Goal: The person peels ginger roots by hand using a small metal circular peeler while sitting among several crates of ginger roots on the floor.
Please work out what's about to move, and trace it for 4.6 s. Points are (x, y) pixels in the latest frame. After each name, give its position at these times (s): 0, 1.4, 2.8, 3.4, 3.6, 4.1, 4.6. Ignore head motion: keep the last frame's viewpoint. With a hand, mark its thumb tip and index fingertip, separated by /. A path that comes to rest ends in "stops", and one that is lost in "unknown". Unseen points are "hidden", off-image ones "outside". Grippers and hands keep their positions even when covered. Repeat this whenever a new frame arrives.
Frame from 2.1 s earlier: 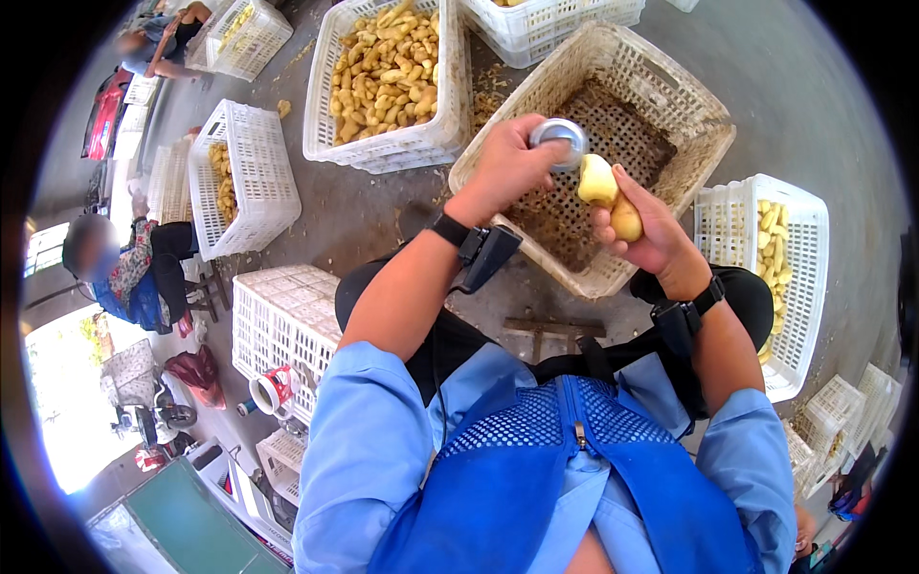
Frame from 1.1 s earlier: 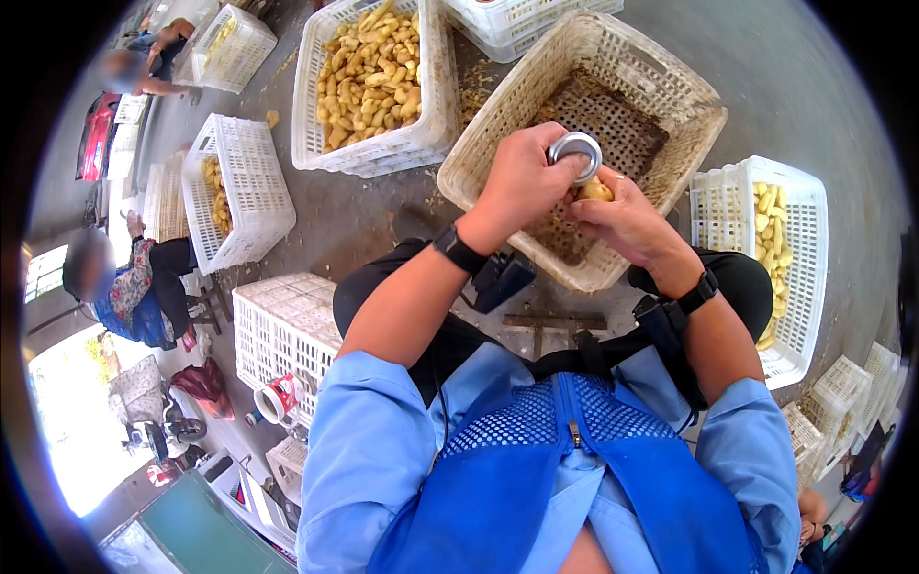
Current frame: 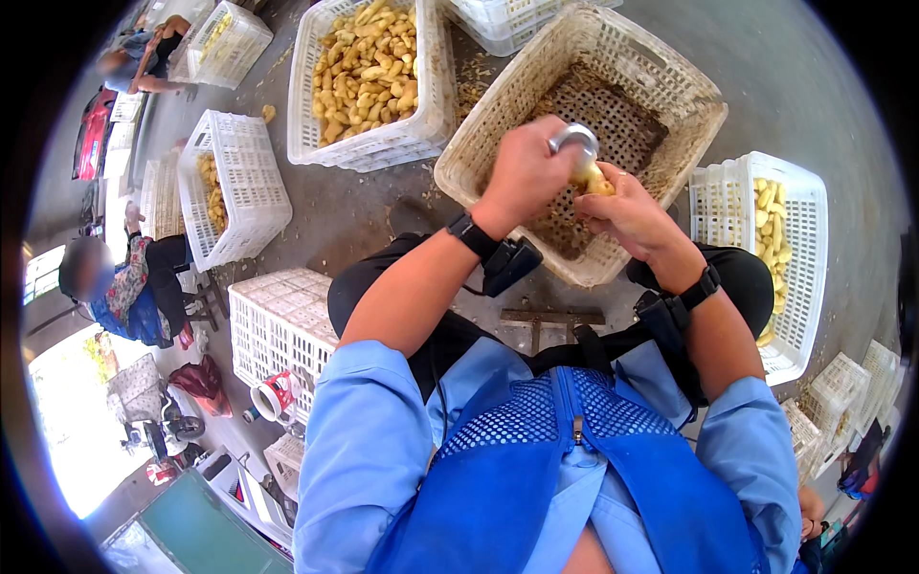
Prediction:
round metal peeler: (574, 145) (506, 96) (551, 142) (539, 125) (531, 127) (540, 117) (557, 106)
partly peeled ginger root: (595, 179) (586, 170) (584, 174) (588, 147) (602, 144) (575, 165) (572, 179)
left hand: (574, 142)/(566, 141) (522, 101)/(514, 102) (556, 137)/(555, 141) (530, 117)/(548, 129) (525, 119)/(542, 129) (530, 109)/(546, 120) (554, 96)/(554, 114)
right hand: (579, 204)/(573, 179) (576, 190)/(572, 173) (584, 172)/(585, 182) (585, 161)/(582, 143) (583, 159)/(589, 132) (559, 183)/(574, 150) (549, 223)/(551, 193)

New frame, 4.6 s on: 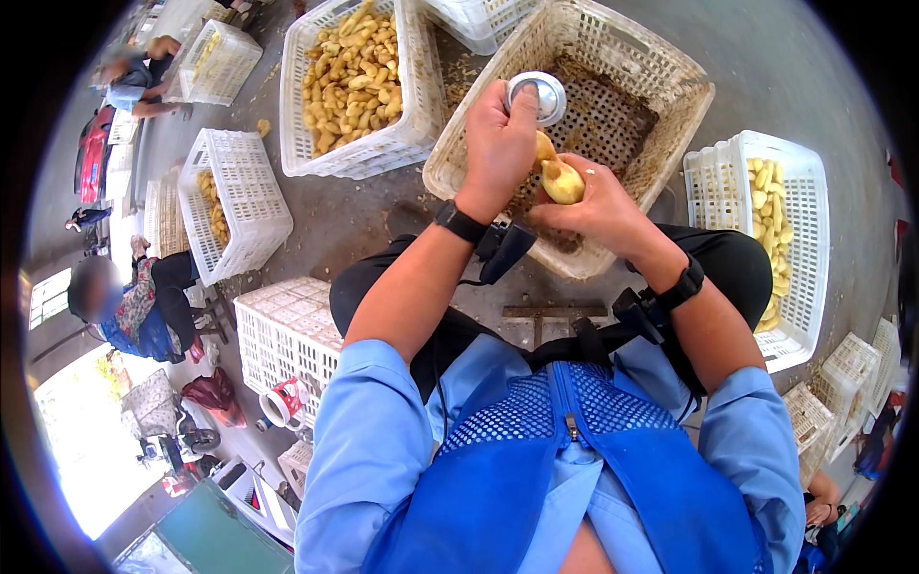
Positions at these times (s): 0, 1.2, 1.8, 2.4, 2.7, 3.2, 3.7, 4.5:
round metal peeler: (536, 99) (525, 128) (527, 144) (532, 153) (544, 152) (540, 152) (569, 151) (548, 147)
partly peeled ginger root: (556, 171) (560, 171) (562, 153) (565, 161) (570, 163) (565, 180) (579, 168) (581, 146)
left hand: (531, 90)/(534, 107) (529, 120)/(530, 128) (536, 144)/(528, 146) (542, 148)/(537, 150) (553, 149)/(543, 152) (550, 153)/(549, 152) (575, 154)/(569, 149) (562, 153)/(550, 146)
right hand: (535, 217)/(536, 186) (568, 184)/(546, 152) (564, 174)/(558, 133) (569, 176)/(558, 146) (567, 177)/(560, 140) (566, 176)/(547, 153) (582, 168)/(564, 155) (587, 157)/(578, 130)

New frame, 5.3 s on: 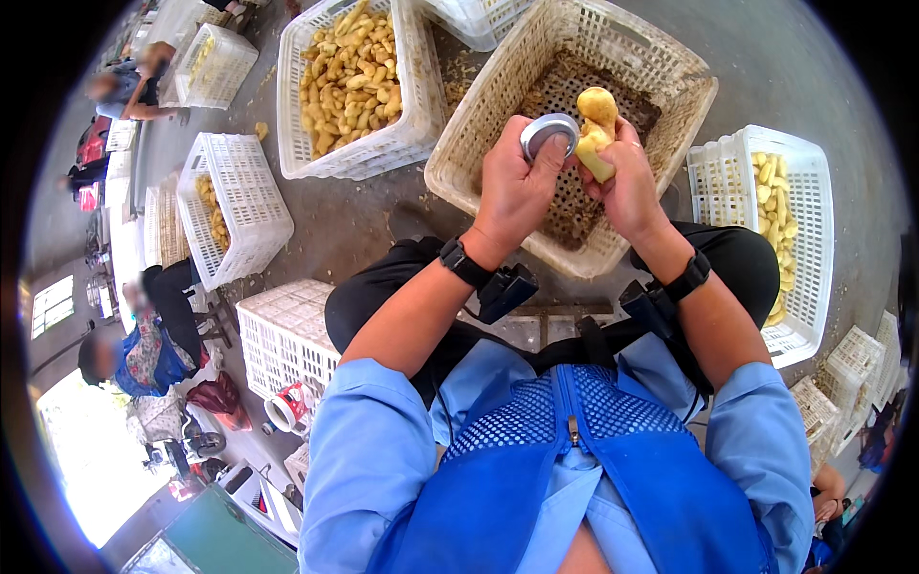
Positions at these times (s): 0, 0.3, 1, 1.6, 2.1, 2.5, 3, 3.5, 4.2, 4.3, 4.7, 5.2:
round metal peeler: (550, 138) (565, 131) (572, 139) (525, 126) (541, 146) (559, 152) (569, 146) (567, 153) (535, 145) (539, 153) (566, 157) (552, 130)
partly peeled ginger root: (596, 133) (605, 124) (590, 137) (578, 159) (580, 174) (591, 175) (592, 170) (592, 176) (585, 175) (587, 175) (590, 173) (582, 176)
left hand: (562, 140)/(557, 136) (577, 135)/(562, 135) (577, 139)/(561, 137) (542, 127)/(543, 106) (558, 154)/(556, 139) (571, 158)/(573, 143) (578, 153)/(577, 137) (578, 158)/(579, 139) (551, 146)/(552, 131) (559, 156)/(557, 142) (576, 159)/(572, 151) (562, 134)/(558, 131)
right hand: (606, 144)/(592, 116) (606, 142)/(606, 103) (602, 140)/(581, 136) (601, 152)/(558, 155) (596, 155)/(559, 164) (602, 157)/(568, 162) (600, 158)/(577, 159) (605, 163)/(582, 179) (606, 162)/(563, 172) (609, 160)/(565, 170) (607, 163)/(576, 172) (593, 167)/(566, 169)

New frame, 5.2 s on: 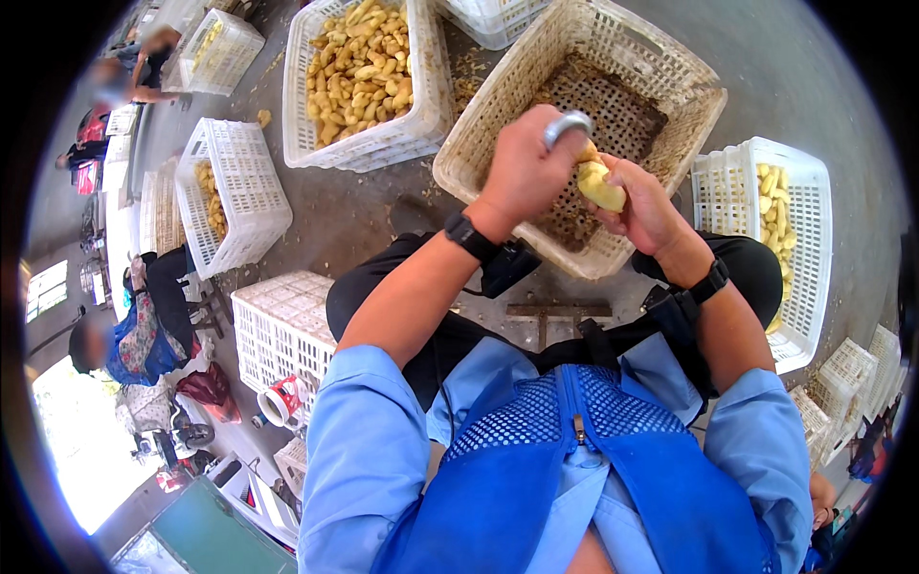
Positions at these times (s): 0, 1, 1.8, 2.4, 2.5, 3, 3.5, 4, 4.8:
round metal peeler: (569, 129) (570, 143) (572, 139) (517, 104) (541, 111) (535, 100) (537, 116) (516, 116) (546, 131)
partly peeled ginger root: (596, 177) (592, 174) (592, 171) (582, 154) (574, 164) (577, 156) (581, 154) (577, 168) (577, 166)
left hand: (578, 134)/(574, 131) (584, 146)/(582, 125) (583, 145)/(581, 137) (527, 103)/(529, 108) (549, 107)/(557, 112) (547, 91)/(549, 99) (550, 121)/(544, 121) (533, 119)/(527, 118) (558, 132)/(553, 131)
right hand: (607, 168)/(580, 169) (574, 182)/(568, 140) (581, 187)/(583, 147) (582, 183)/(587, 143) (579, 195)/(585, 152) (580, 169)/(566, 145) (581, 169)/(572, 145) (579, 184)/(568, 158) (574, 184)/(574, 147)

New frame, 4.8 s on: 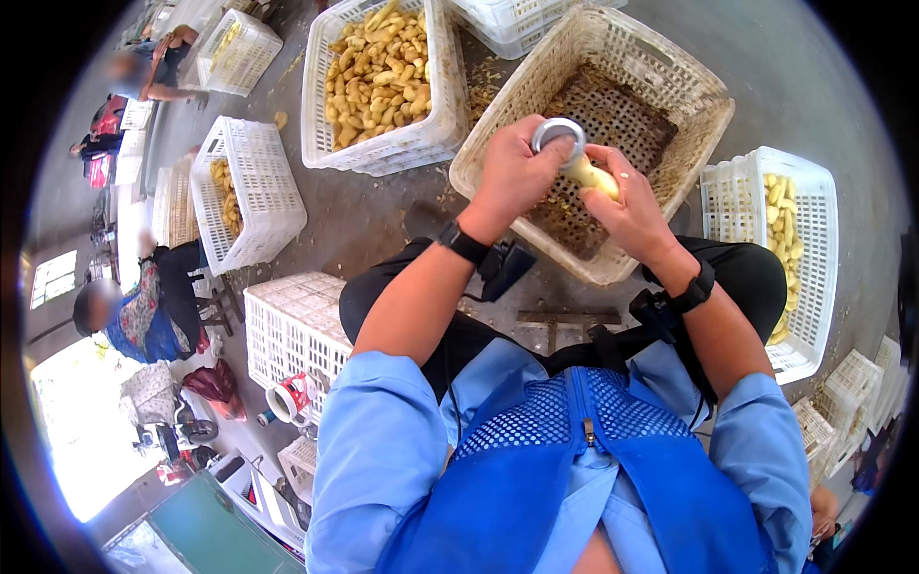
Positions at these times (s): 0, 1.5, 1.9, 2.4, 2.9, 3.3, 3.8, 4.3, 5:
round metal peeler: (559, 139) (531, 112) (507, 123) (539, 134) (544, 142) (544, 147) (565, 153) (588, 166) (589, 160)
partly peeled ginger root: (589, 174) (572, 165) (579, 170) (590, 166) (595, 168) (591, 170) (596, 173) (607, 182) (607, 177)
left hand: (571, 140)/(565, 139) (542, 107)/(544, 107) (531, 124)/(528, 121) (548, 133)/(541, 136) (554, 137)/(548, 139) (552, 145)/(551, 148) (578, 151)/(565, 157) (592, 173)/(580, 172) (591, 165)/(579, 164)
right hand: (585, 191)/(586, 155) (562, 186)/(566, 151) (576, 189)/(579, 153) (584, 187)/(585, 152) (584, 183)/(590, 148) (576, 190)/(586, 148) (584, 188)/(594, 156) (587, 188)/(586, 176) (593, 179)/(596, 187)

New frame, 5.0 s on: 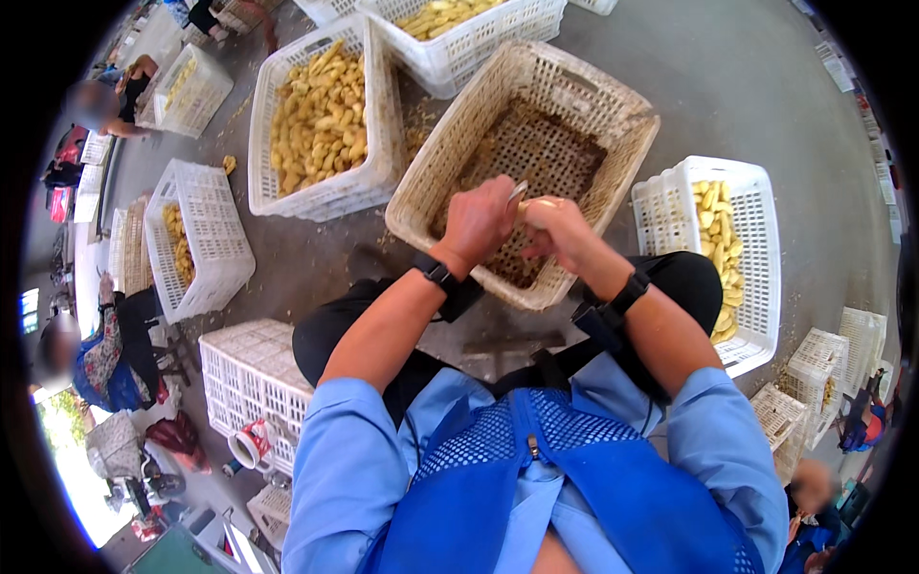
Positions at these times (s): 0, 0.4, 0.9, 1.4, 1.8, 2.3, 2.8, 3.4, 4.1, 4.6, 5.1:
round metal peeler: (517, 191) (477, 167) (490, 180) (473, 170) (475, 167) (475, 166) (469, 170) (497, 172) (450, 155) (508, 178) (477, 166)
partly peeled ginger root: (536, 205) (521, 201) (528, 201) (507, 207) (513, 210) (515, 207) (524, 193) (532, 200) (525, 204) (537, 202) (534, 197)
left hand: (520, 196)/(508, 196) (489, 166)/(477, 174) (494, 177)/(489, 181) (480, 161)/(485, 158) (482, 159)/(484, 157) (488, 167)/(478, 167) (482, 168)/(470, 164) (502, 170)/(494, 169) (466, 155)/(460, 161) (503, 174)/(497, 173) (485, 165)/(483, 168)
right hand: (522, 209)/(526, 216) (525, 207)/(517, 199) (517, 218)/(516, 192) (499, 232)/(501, 192) (513, 208)/(502, 205) (519, 208)/(506, 201) (530, 195)/(516, 185) (526, 206)/(522, 195) (524, 215)/(526, 206) (526, 209)/(525, 205) (538, 198)/(535, 199)

